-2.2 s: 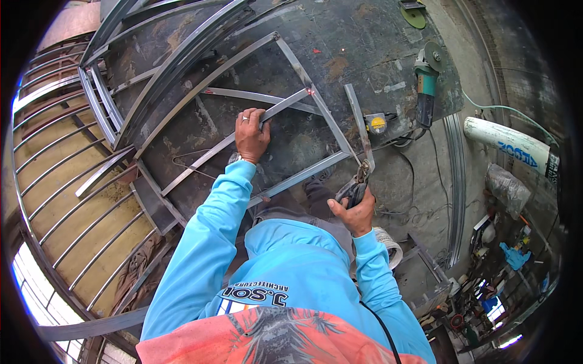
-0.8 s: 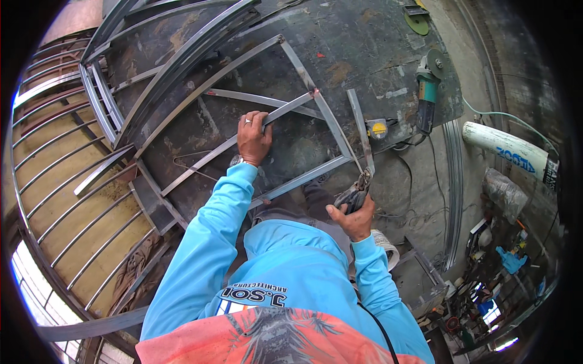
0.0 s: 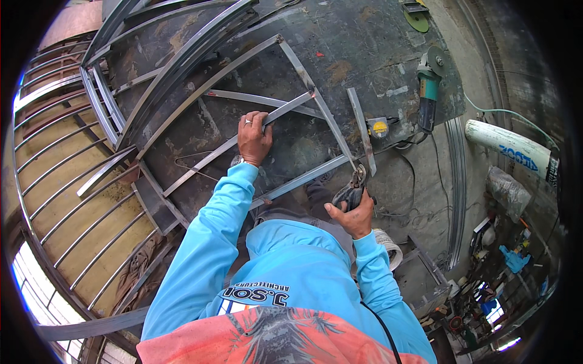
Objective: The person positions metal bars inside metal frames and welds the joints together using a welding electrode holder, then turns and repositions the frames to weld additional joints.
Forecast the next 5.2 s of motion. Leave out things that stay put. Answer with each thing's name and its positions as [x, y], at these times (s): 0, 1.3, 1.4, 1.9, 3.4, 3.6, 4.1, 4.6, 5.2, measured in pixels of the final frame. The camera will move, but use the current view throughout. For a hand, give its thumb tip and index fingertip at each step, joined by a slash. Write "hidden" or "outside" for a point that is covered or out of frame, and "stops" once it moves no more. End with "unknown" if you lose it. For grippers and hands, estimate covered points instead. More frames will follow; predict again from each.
welding electrode holder: [352, 193] [352, 194] [352, 192] [348, 195] [340, 252] [334, 248] [333, 243] stops
right hand: [327, 204]/[346, 189] [327, 203]/[346, 187] [326, 203]/[345, 186] [324, 205]/[344, 188] [317, 249]/[332, 247] [311, 247]/[327, 244] [310, 242]/[328, 240] stops

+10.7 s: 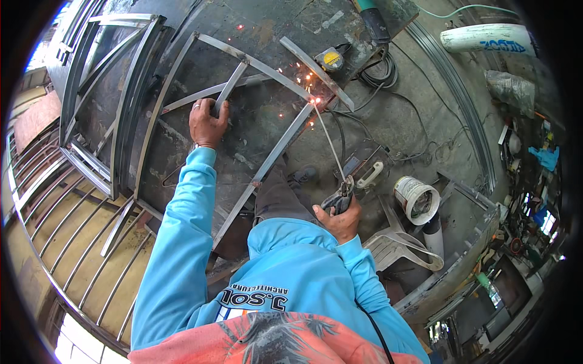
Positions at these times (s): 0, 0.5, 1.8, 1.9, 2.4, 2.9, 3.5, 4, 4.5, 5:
welding electrode holder: [340, 198] [356, 196] [299, 206] [288, 221] [261, 242] [260, 245] [258, 244] [218, 231] [186, 217] [260, 165]
left hand: [226, 102]/[214, 104] [226, 102]/[216, 104] [296, 231]/[295, 208] [295, 243]/[286, 214] [267, 255]/[266, 236] [266, 257]/[266, 239] [267, 256]/[258, 238] [222, 245]/[220, 228] [202, 238]/[205, 223] [221, 225]/[219, 218]
right hand: [315, 206]/[334, 197] [325, 204]/[343, 196] [302, 230]/[292, 206] [298, 239]/[286, 218] [274, 253]/[262, 239] [273, 256]/[261, 243] [272, 255]/[260, 242] [228, 237]/[222, 227] [196, 236]/[194, 220] [249, 191]/[263, 168]

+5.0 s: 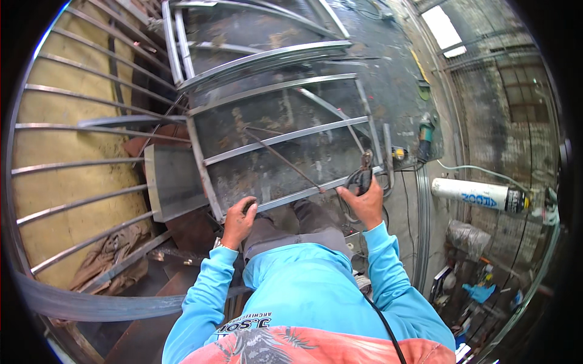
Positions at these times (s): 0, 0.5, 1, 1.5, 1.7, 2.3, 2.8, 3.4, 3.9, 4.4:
welding electrode holder: [362, 177] [385, 133] [381, 128] [378, 126] [386, 128] [405, 173] [402, 218] [409, 192] [415, 197] [419, 193]
thin rusty metal rod with bent wire: [283, 158] [283, 158] [283, 158] [283, 158] [283, 158] [283, 158] [285, 156] [273, 159] [269, 163] [287, 145]
left hand: [256, 205]/[254, 199] [289, 169]/[286, 159] [293, 146]/[291, 135] [292, 142]/[291, 137] [291, 143]/[291, 137] [295, 137]/[295, 132] [314, 186]/[317, 177] [278, 158]/[268, 161] [274, 157]/[270, 159] [293, 147]/[286, 145]
right hand: [339, 188]/[356, 180] [371, 140]/[383, 137] [370, 135]/[379, 131] [368, 134]/[377, 131] [371, 132]/[380, 130] [388, 174]/[398, 173] [384, 216]/[394, 216] [392, 200]/[401, 199] [401, 200]/[408, 198] [403, 196]/[410, 193]

